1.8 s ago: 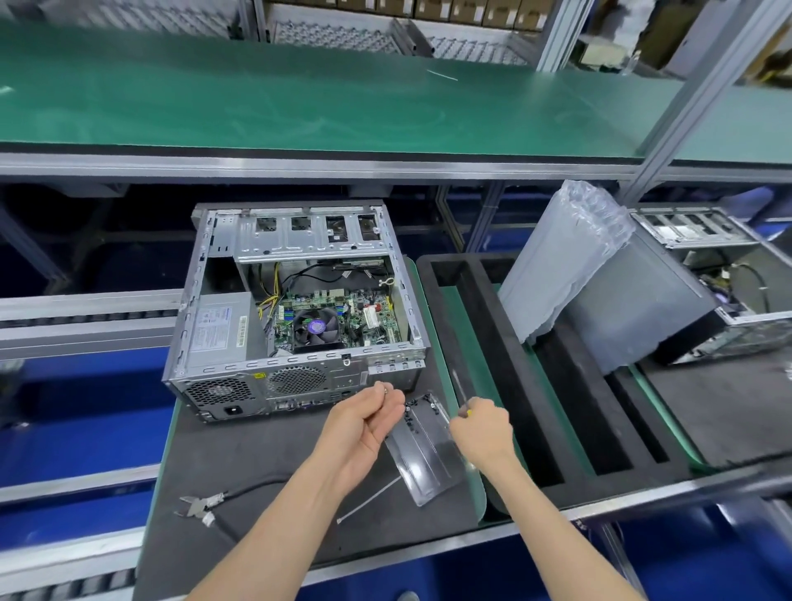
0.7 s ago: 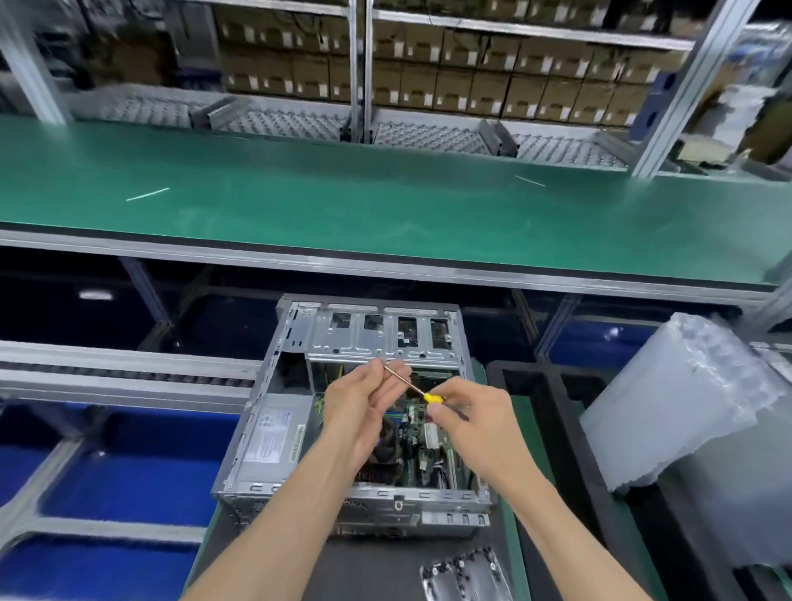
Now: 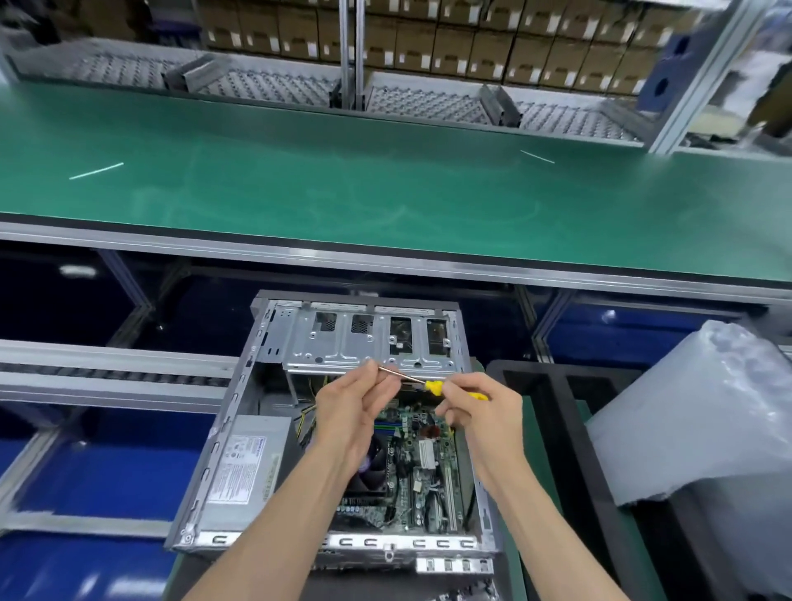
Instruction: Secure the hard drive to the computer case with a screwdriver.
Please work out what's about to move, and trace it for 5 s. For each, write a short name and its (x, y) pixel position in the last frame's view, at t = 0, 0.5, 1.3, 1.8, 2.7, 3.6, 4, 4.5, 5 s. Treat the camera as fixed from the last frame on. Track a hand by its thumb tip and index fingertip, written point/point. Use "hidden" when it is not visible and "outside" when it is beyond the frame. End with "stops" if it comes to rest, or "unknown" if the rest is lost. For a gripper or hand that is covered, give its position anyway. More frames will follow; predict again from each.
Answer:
yellow-handled screwdriver: (433, 387) (437, 351) (437, 355) (444, 352) (414, 325) (395, 321) (389, 321) (386, 331) (387, 330)
left hand: (373, 362)/(385, 365) (408, 400)/(400, 394) (413, 388)/(381, 386) (411, 387)/(384, 384) (412, 392)/(385, 387) (414, 391)/(390, 384) stops
right hand: (443, 384)/(443, 383) (454, 350)/(451, 347) (455, 351)/(452, 352) (457, 343)/(465, 335) (413, 320)/(416, 304) (402, 316)/(389, 309) (395, 314)/(384, 308) (381, 304)/(391, 306) (378, 306)/(392, 301)

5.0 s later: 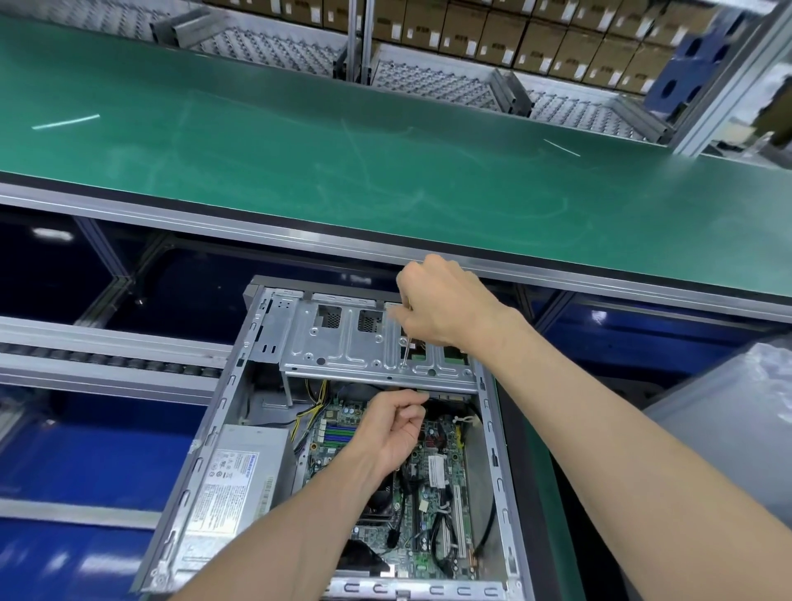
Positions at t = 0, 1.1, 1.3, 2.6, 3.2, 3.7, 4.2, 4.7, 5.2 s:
yellow-handled screwdriver: (407, 336) (411, 330) (411, 326) (465, 367) (431, 409) (448, 389) (477, 361) (448, 399) (455, 398)
small silver screws: hidden hidden hidden hidden hidden (415, 419) (402, 408) (389, 398) (393, 403)
left hand: (426, 402)/(407, 390) (427, 401)/(405, 391) (427, 400)/(405, 391) (412, 397)/(411, 403) (387, 362)/(450, 360) (403, 364)/(454, 364) (447, 384)/(457, 373) (400, 353)/(411, 342) (405, 348)/(414, 341)
right hand: (397, 306)/(417, 302) (400, 298)/(416, 299) (418, 312)/(403, 300) (469, 369)/(474, 373) (420, 420)/(431, 428) (438, 394)/(450, 418) (447, 369)/(443, 394) (441, 401)/(461, 434) (452, 403)/(453, 400)

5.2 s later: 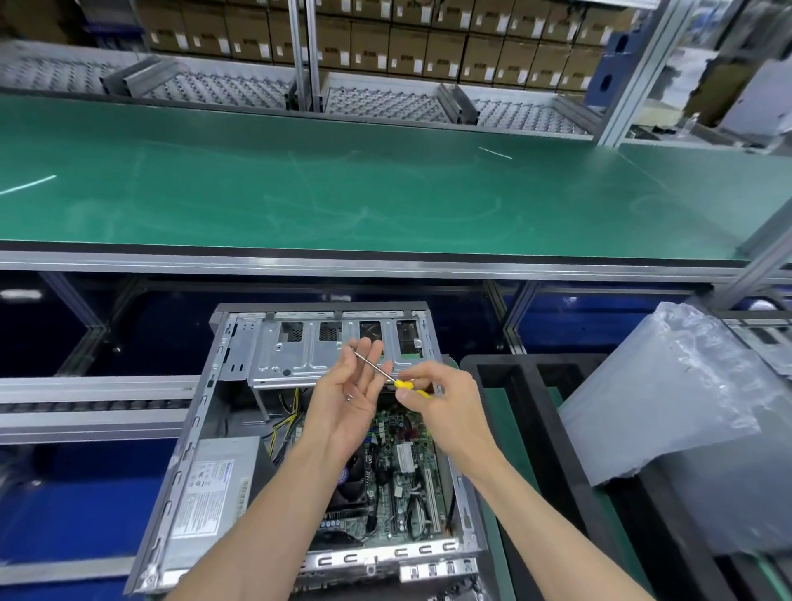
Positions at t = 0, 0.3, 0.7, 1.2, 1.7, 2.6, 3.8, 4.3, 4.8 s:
yellow-handled screwdriver: (401, 384) (408, 365) (449, 312) (444, 312) (431, 302) (423, 296) (418, 313) (416, 298) (417, 315)
left hand: (354, 348)/(363, 340) (352, 347)/(370, 341) (383, 389)/(375, 389) (398, 375)/(397, 385) (399, 377)/(392, 377) (400, 379)/(382, 391) stops
right hand: (399, 388)/(400, 386) (410, 367)/(417, 363) (456, 305)/(458, 305) (453, 302)/(446, 302) (436, 300)/(427, 303) (413, 295)/(418, 285) (410, 289)/(419, 284) (419, 294)/(411, 284) (417, 294)/(411, 282)

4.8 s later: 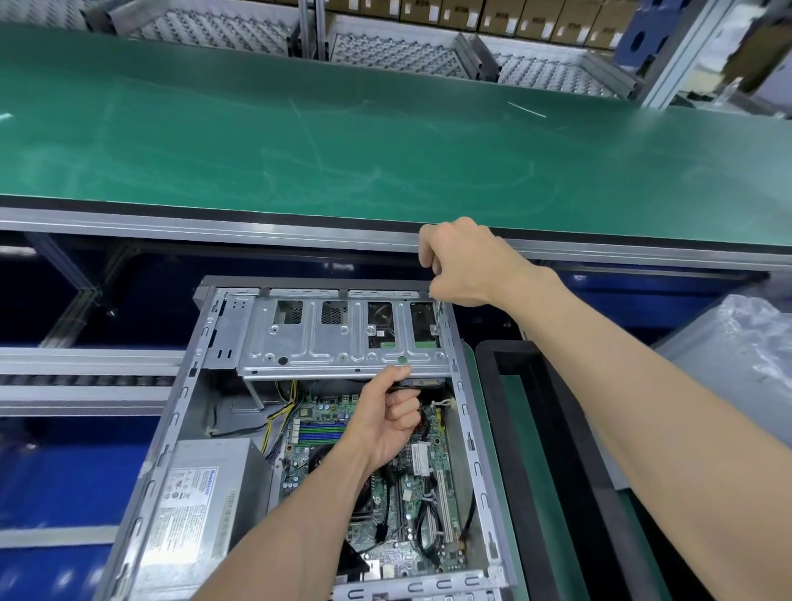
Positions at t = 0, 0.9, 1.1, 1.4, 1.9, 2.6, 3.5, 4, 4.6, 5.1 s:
yellow-handled screwdriver: (439, 301) (440, 279) (444, 295) (439, 292) (443, 276) (437, 277) (437, 296) (439, 283) (443, 303) (444, 300)
left hand: (413, 372)/(393, 383) (422, 387)/(392, 391) (421, 388)/(391, 392) (421, 388)/(391, 392) (421, 387)/(391, 393) (422, 386)/(395, 390) (421, 386)/(395, 390) (424, 386)/(399, 389) (395, 391)/(403, 406) (383, 393)/(381, 409)
right hand: (441, 276)/(433, 261) (440, 276)/(437, 267) (433, 268)/(446, 257) (420, 268)/(437, 257) (437, 273)/(434, 261) (438, 277)/(428, 265) (426, 267)/(433, 256) (429, 270)/(440, 256) (436, 267)/(448, 260) (436, 272)/(447, 256)

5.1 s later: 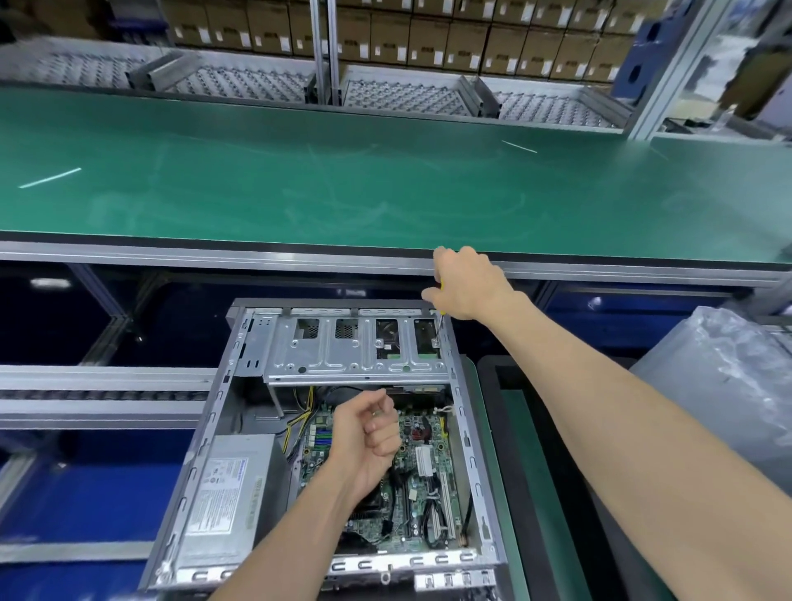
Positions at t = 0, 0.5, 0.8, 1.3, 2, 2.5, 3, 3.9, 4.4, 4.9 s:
yellow-handled screwdriver: (441, 315) (453, 332) (463, 329) (430, 377) (454, 351) (444, 370) (452, 364) (469, 329) (460, 323) (451, 319)
small silver screws: hidden (373, 422) (393, 397) hidden hidden hidden hidden hidden hidden hidden
left hand: (388, 396)/(387, 409) (373, 376)/(395, 382) (371, 349)/(417, 339) (394, 339)/(439, 337) (412, 352)/(424, 348) (393, 332)/(400, 327) (400, 333)/(408, 326) (427, 382)/(413, 386) stops
right hand: (433, 290)/(442, 276) (448, 323)/(471, 310) (457, 336)/(460, 329) (416, 392)/(429, 400) (435, 352)/(445, 376) (441, 370)/(430, 372) (449, 367)/(446, 348) (462, 312)/(472, 308) (451, 307)/(457, 303) (451, 324)/(442, 318)

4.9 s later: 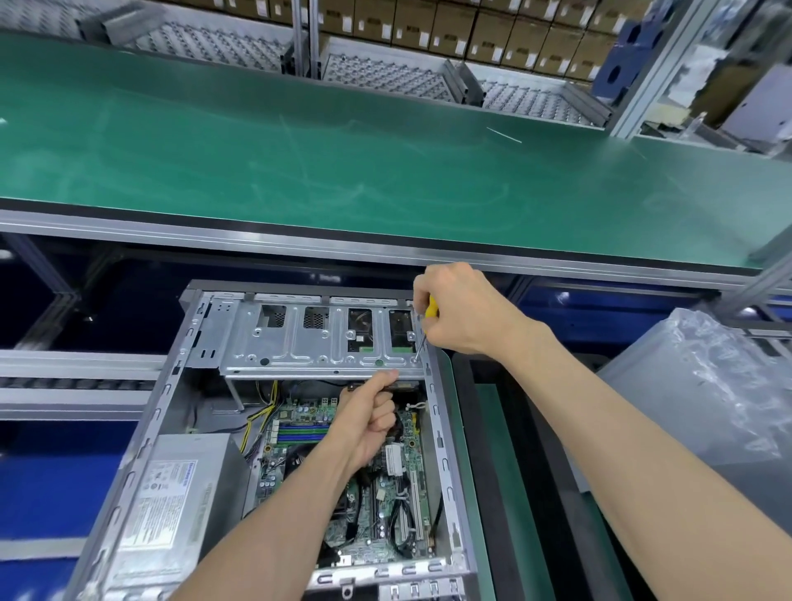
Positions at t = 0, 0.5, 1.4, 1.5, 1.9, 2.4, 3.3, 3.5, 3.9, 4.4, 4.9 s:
yellow-handled screwdriver: (429, 313) (426, 314) (423, 327) (425, 310) (420, 326) (420, 329) (425, 313) (424, 313) (425, 313) (457, 353) (369, 381)
left hand: (399, 377)/(383, 383) (398, 377)/(382, 382) (400, 376)/(385, 382) (399, 376)/(383, 383) (399, 376)/(385, 381) (399, 376)/(388, 380) (400, 377)/(388, 381) (400, 378)/(387, 383) (402, 374)/(391, 387) (320, 353)/(364, 357) (322, 340)/(375, 329)
right hand: (429, 319)/(420, 312) (420, 302)/(425, 300) (416, 302)/(425, 293) (427, 309)/(414, 300) (417, 304)/(410, 293) (410, 298)/(414, 285) (433, 308)/(416, 300) (431, 305)/(423, 305) (428, 308)/(419, 300) (447, 334)/(467, 321) (351, 395)/(364, 403)

